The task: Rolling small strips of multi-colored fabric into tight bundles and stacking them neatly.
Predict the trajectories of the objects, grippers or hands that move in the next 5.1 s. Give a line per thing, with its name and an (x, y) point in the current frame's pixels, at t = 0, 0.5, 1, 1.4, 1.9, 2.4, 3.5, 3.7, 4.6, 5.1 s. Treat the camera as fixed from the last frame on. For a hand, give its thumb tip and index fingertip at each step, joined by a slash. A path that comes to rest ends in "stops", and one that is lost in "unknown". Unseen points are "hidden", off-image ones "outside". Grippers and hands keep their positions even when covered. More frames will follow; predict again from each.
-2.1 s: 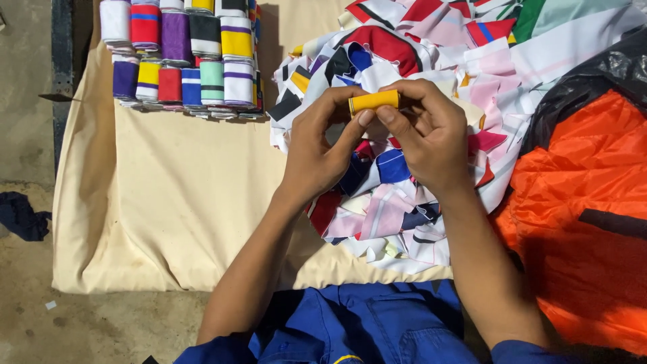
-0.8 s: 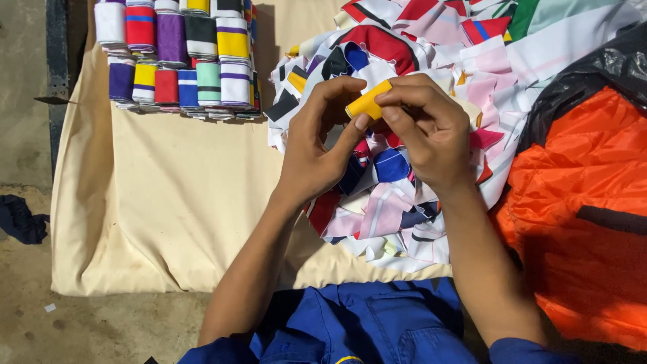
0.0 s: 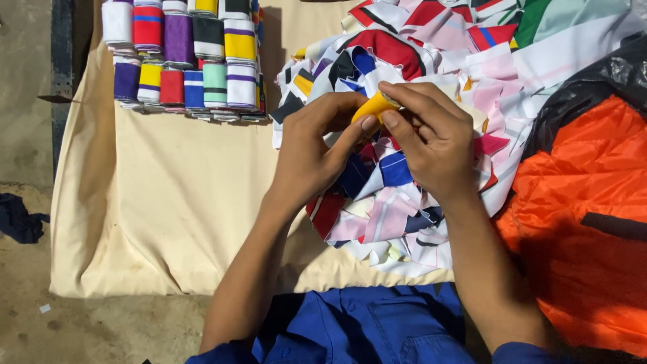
yellow fabric roll: (374, 109) (297, 116) (154, 80) (163, 82) (163, 79) (162, 72) (211, 82) stops
navy and orange striped fabric strip: hidden hidden hidden hidden hidden hidden hidden hidden (450, 156) (469, 126)
left hand: (370, 118)/(370, 98) (245, 140)/(251, 128) (181, 115)/(161, 111) (186, 109)/(174, 97) (183, 105)/(179, 86) (184, 98)/(178, 83) (387, 195)/(425, 156) (384, 177)/(413, 141) (449, 192)/(457, 143) (455, 191)/(433, 195)
right hand: (387, 109)/(384, 84) (327, 112)/(336, 86) (174, 65)/(181, 58) (186, 74)/(192, 67) (196, 83)/(183, 67) (204, 106)/(199, 85) (423, 216)/(432, 154) (429, 193)/(432, 149) (474, 145)/(465, 130) (549, 53)/(522, 77)

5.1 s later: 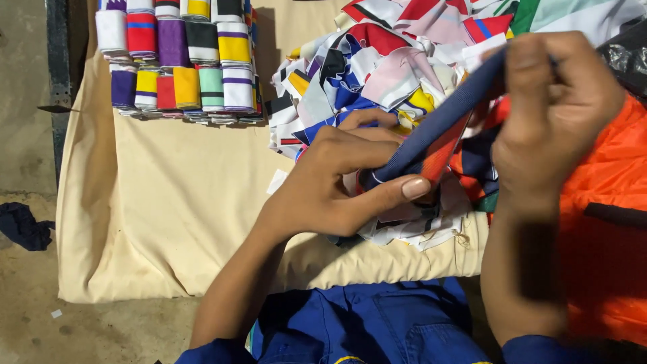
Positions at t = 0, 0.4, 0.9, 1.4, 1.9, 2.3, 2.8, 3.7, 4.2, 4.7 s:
navy and orange striped fabric strip: (445, 121) (487, 127) (496, 126) (383, 97) (391, 133) (389, 108) (385, 95) (389, 94) (398, 108) (398, 104)
left hand: (427, 189)/(410, 193) (487, 163)/(511, 149) (412, 132)/(465, 125) (405, 123)/(393, 86) (405, 136)/(399, 118) (416, 113)/(414, 93) (386, 99)/(398, 62) (357, 86)/(375, 77) (381, 99)/(390, 92) (389, 101)/(392, 91)
right hand: (522, 43)/(500, 68) (493, 178)/(480, 121) (585, 111)/(461, 107) (444, 124)/(414, 114) (428, 133)/(418, 113) (420, 163)/(410, 163) (411, 96)/(406, 58) (419, 93)/(413, 87) (425, 104)/(408, 92) (408, 99)/(407, 90)

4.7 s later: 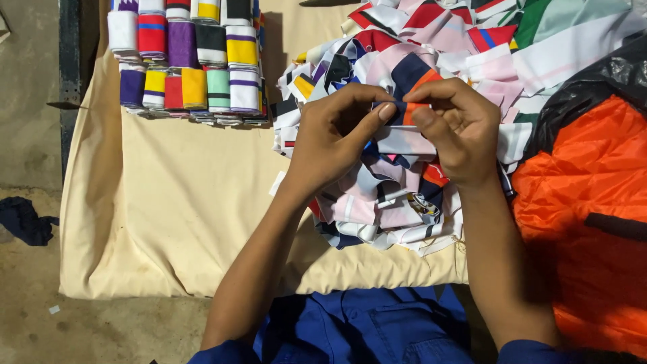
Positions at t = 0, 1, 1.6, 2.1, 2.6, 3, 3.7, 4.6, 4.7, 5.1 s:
left hand: (393, 107)/(396, 97) (389, 114)/(392, 103) (388, 114)/(389, 102) (384, 108)/(387, 101) (385, 109)/(389, 106) (385, 111)/(391, 101) (380, 106)/(391, 95) (381, 114)/(389, 98) (381, 113)/(391, 99) (372, 115)/(391, 105)
right hand: (412, 105)/(410, 96) (415, 97)/(411, 122) (408, 102)/(406, 113) (408, 104)/(408, 112) (407, 103)/(405, 106) (413, 98)/(404, 102) (407, 103)/(404, 103) (418, 107)/(417, 98) (417, 107)/(416, 100) (432, 114)/(416, 108)

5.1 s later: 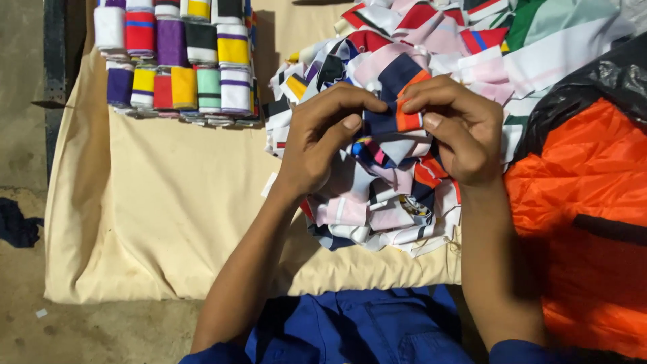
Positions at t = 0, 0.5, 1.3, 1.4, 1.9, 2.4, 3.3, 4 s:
navy and orange striped fabric strip: (392, 117) (401, 95) (388, 93) (390, 92) (392, 108) (391, 103) (396, 97) (390, 115)
left hand: (364, 113)/(383, 103) (391, 106)/(390, 84) (375, 107)/(377, 93) (374, 109)/(376, 95) (368, 108)/(378, 93) (376, 112)/(381, 86) (377, 111)/(379, 103) (351, 105)/(383, 92)
right hand: (425, 112)/(408, 106) (411, 105)/(416, 90) (402, 95)/(400, 86) (401, 97)/(398, 87) (415, 103)/(411, 91) (406, 110)/(412, 82) (403, 108)/(419, 66) (424, 113)/(410, 106)

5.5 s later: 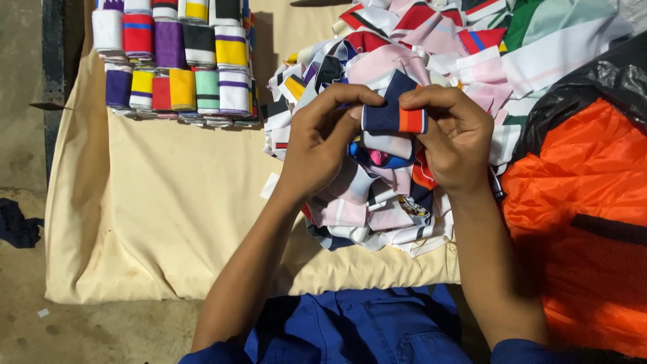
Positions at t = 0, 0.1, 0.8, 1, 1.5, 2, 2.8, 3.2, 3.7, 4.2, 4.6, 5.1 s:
left hand: (361, 109)/(378, 99) (351, 106)/(376, 99) (383, 119)/(380, 98) (379, 114)/(379, 100) (382, 125)/(383, 108) (370, 120)/(383, 97) (384, 125)/(383, 104) (376, 123)/(379, 102) (353, 110)/(379, 96) (374, 114)/(371, 86) (373, 111)/(379, 96) (368, 109)/(373, 96)
right hand: (412, 112)/(410, 104) (417, 114)/(408, 108) (404, 108)/(401, 103) (396, 116)/(395, 105) (400, 121)/(406, 105) (431, 124)/(408, 101) (407, 112)/(405, 101) (403, 121)/(402, 105) (418, 118)/(406, 102) (400, 111)/(397, 98) (402, 110)/(395, 101) (389, 121)/(390, 109)

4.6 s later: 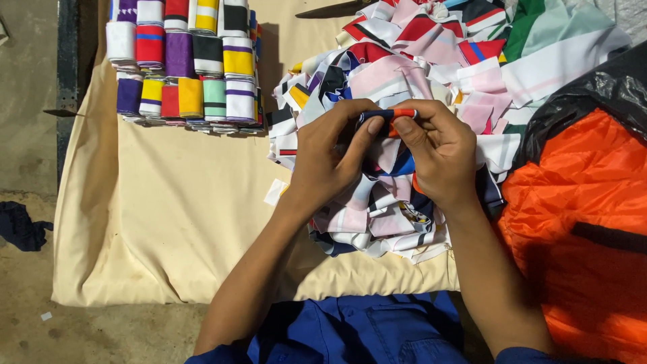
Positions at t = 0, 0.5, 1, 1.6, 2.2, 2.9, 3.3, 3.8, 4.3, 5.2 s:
navy and orange striped fabric strip: (388, 119) (388, 118) (395, 116) (390, 125) (388, 117) (381, 111) (380, 119) (405, 121) (411, 120) (384, 111)
left hand: (377, 119)/(383, 104) (372, 117)/(377, 104) (373, 126)/(379, 107) (356, 113)/(383, 101) (380, 119)/(374, 86) (377, 117)/(376, 98) (392, 135)/(374, 87) (379, 141)/(386, 125) (382, 137)/(390, 122) (366, 112)/(365, 105)
right hand: (405, 117)/(399, 108) (392, 128)/(393, 116) (401, 126)/(402, 115) (412, 121)/(405, 112) (407, 119)/(411, 87) (391, 124)/(395, 98) (395, 125)/(398, 111) (426, 125)/(431, 110) (429, 130)/(436, 112) (417, 131)/(408, 79)

